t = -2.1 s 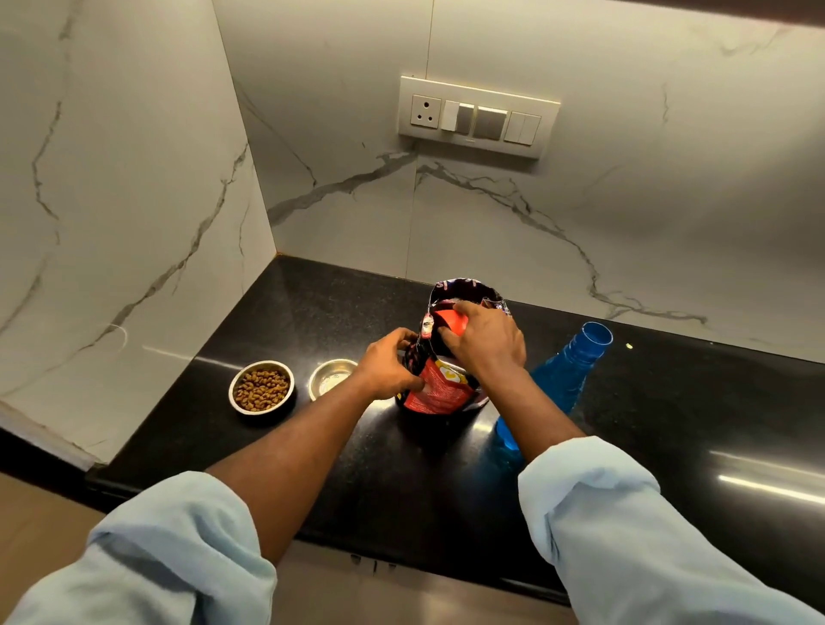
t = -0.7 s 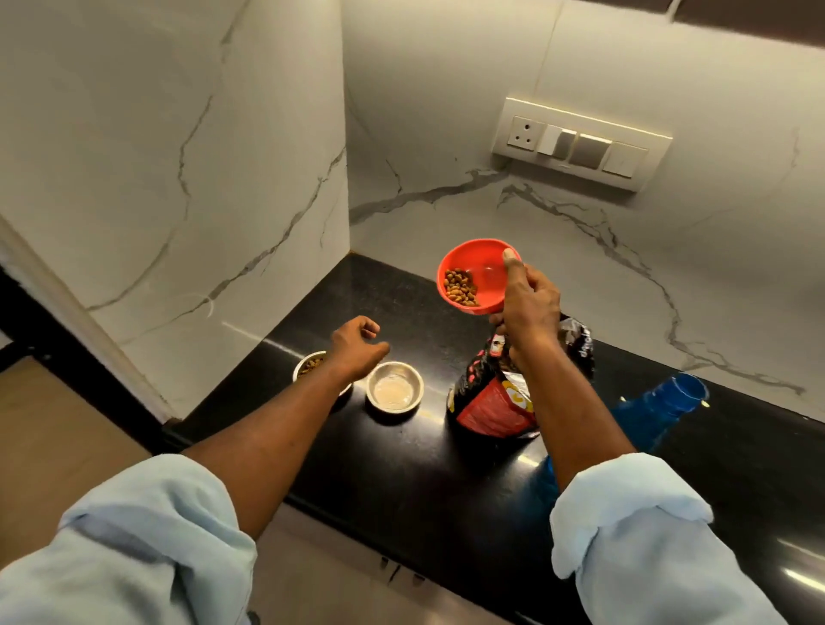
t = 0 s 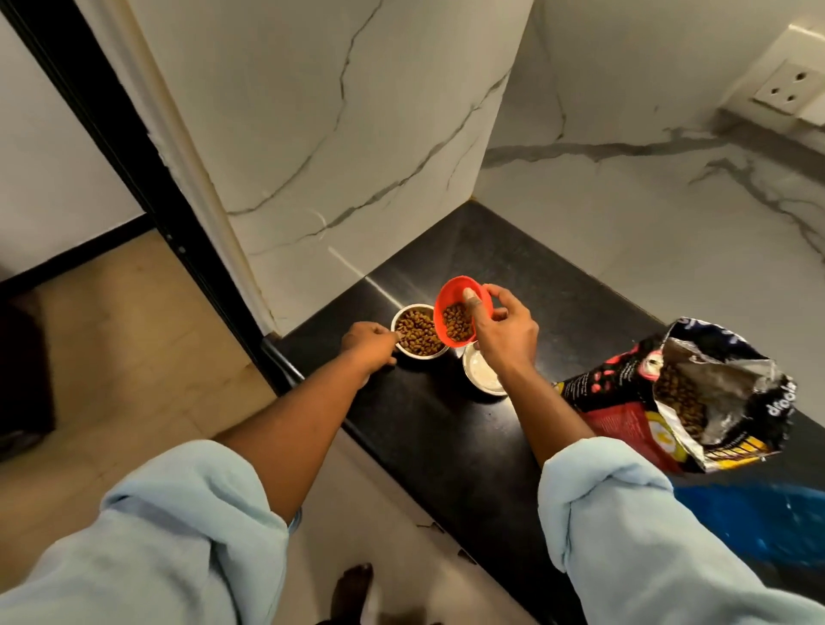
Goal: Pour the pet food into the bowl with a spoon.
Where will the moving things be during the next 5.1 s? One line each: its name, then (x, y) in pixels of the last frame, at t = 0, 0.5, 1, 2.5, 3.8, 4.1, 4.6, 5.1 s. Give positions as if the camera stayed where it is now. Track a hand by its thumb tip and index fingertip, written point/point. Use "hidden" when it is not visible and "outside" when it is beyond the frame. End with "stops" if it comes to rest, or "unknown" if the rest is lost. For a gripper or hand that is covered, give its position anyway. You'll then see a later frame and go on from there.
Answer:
red plastic scoop cup: (460, 311) (443, 309) (448, 294) (659, 273) (693, 314) stops
red and black pet food bag: (670, 402) (670, 402) (670, 402) (670, 402) (670, 402) (670, 402) (669, 422) (667, 417)
left hand: (397, 334)/(398, 343) (396, 339)/(399, 341) (397, 340)/(397, 343) (518, 292)/(506, 299) (605, 385)/(600, 389) (606, 407)/(596, 405) (616, 453)/(594, 384) (614, 458)/(601, 364)
right hand: (471, 287)/(480, 288) (431, 307)/(454, 279) (434, 303)/(458, 267) (741, 289)/(713, 293) (770, 430)/(788, 425) outside (749, 511)/outside (609, 504)/(670, 487)

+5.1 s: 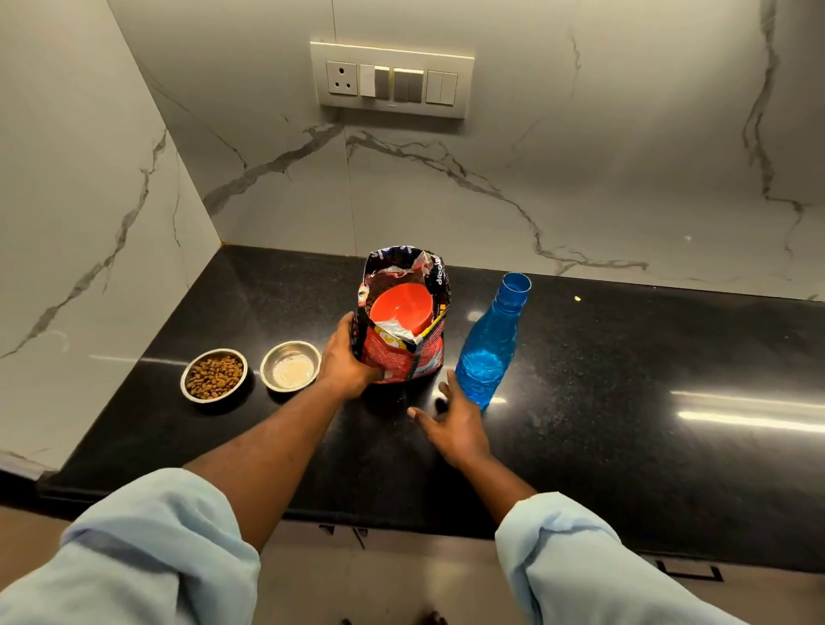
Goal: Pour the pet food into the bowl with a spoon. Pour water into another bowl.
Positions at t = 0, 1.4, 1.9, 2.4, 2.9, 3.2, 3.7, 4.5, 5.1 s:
red and black pet food bag: (401, 325) (389, 262) stops
blue plastic water bottle: (490, 344) (490, 344) (490, 344) (490, 344) (489, 346) (459, 340) (381, 353) (378, 363) (384, 367)
left hand: (390, 375)/(355, 316) (376, 311)/(352, 275) (374, 346)/(356, 330) (411, 385)/(398, 372) (391, 380)/(376, 371) (355, 372)/(341, 369) (283, 380)/(279, 394) (279, 384)/(279, 388) (274, 389)/(276, 390)
right hand: (407, 409)/(446, 370) (384, 307)/(428, 291) (398, 357)/(401, 371) (485, 400)/(494, 413) (466, 324)/(512, 305) (433, 320)/(455, 304) (354, 362)/(347, 321) (310, 369)/(309, 336) (322, 376)/(317, 346)

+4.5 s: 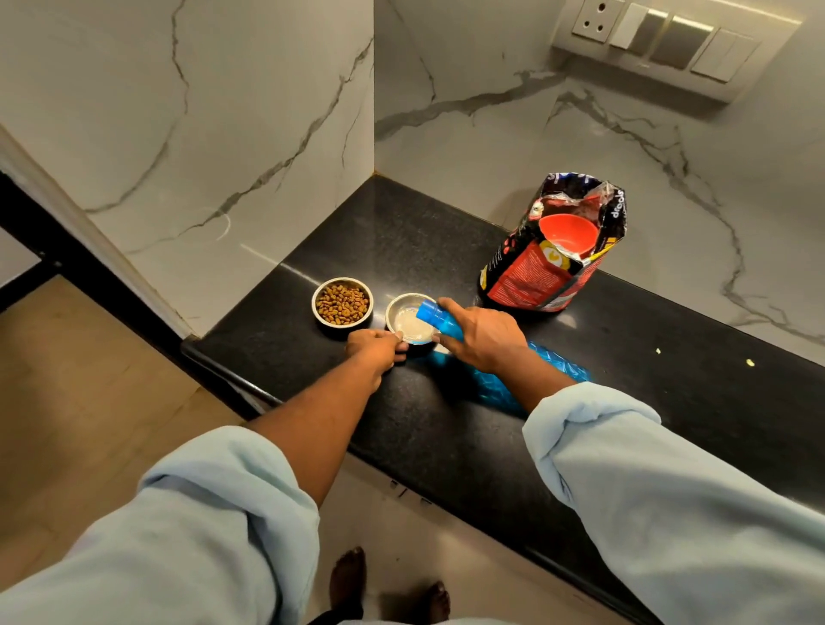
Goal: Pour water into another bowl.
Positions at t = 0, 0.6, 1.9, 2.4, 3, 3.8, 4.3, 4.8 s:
blue plastic water bottle: (505, 353) (509, 359) (514, 363) (511, 362) (522, 341) (640, 323) (632, 329) (632, 329)
left hand: (399, 335)/(400, 339) (393, 338)/(394, 340) (391, 342)/(393, 342) (391, 339)/(393, 341) (391, 331)/(383, 338) (489, 308)/(479, 317) (499, 310)/(488, 319) (412, 322)/(403, 328)
right hand: (435, 333)/(442, 298) (441, 343)/(444, 310) (444, 349)/(446, 316) (443, 345)/(447, 308) (487, 284)/(511, 257) (661, 272)/(688, 275) (622, 324)/(664, 345) (505, 362)/(506, 373)

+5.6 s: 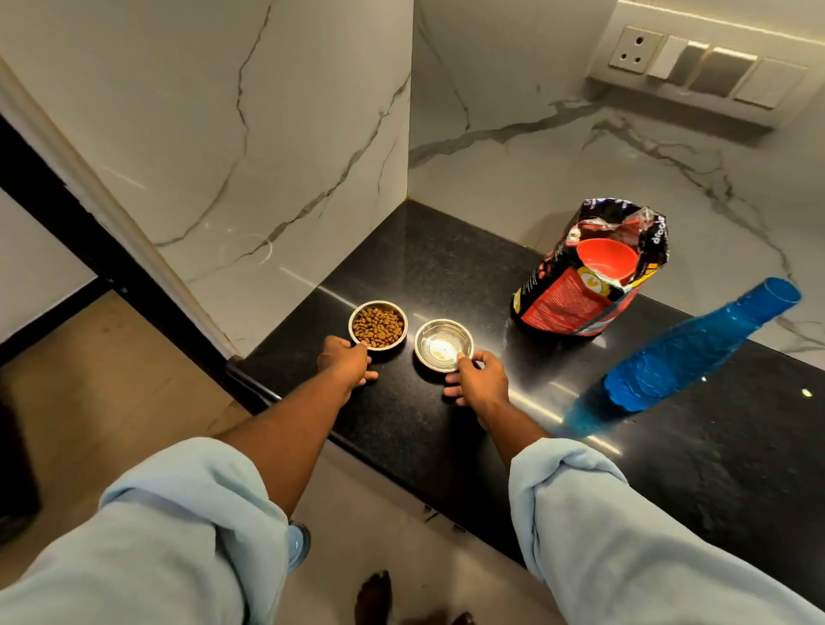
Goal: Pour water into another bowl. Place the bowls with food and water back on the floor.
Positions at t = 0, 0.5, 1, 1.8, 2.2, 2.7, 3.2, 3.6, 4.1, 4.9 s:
steel bowl of kibble: (378, 326) (377, 326) (368, 335) (316, 377) (258, 433) (138, 567) outside outside (197, 617) (241, 596)
steel water bowl: (443, 345) (443, 344) (438, 345) (389, 368) (335, 403) (243, 492) (189, 566) (200, 559) (246, 552) (275, 550)
left hand: (359, 347)/(350, 346) (354, 337)/(356, 337) (344, 345)/(343, 343) (288, 391)/(288, 394) (230, 462)/(230, 462) (113, 607)/(106, 614) outside outside outside (233, 617)/(233, 619)
right hand: (462, 356)/(464, 360) (468, 359)/(471, 354) (461, 364)/(463, 358) (418, 379)/(417, 372) (368, 406)/(366, 398) (269, 485)/(279, 473) (223, 552)/(225, 542) (228, 546)/(232, 536) (266, 540)/(265, 535) (293, 541)/(290, 538)

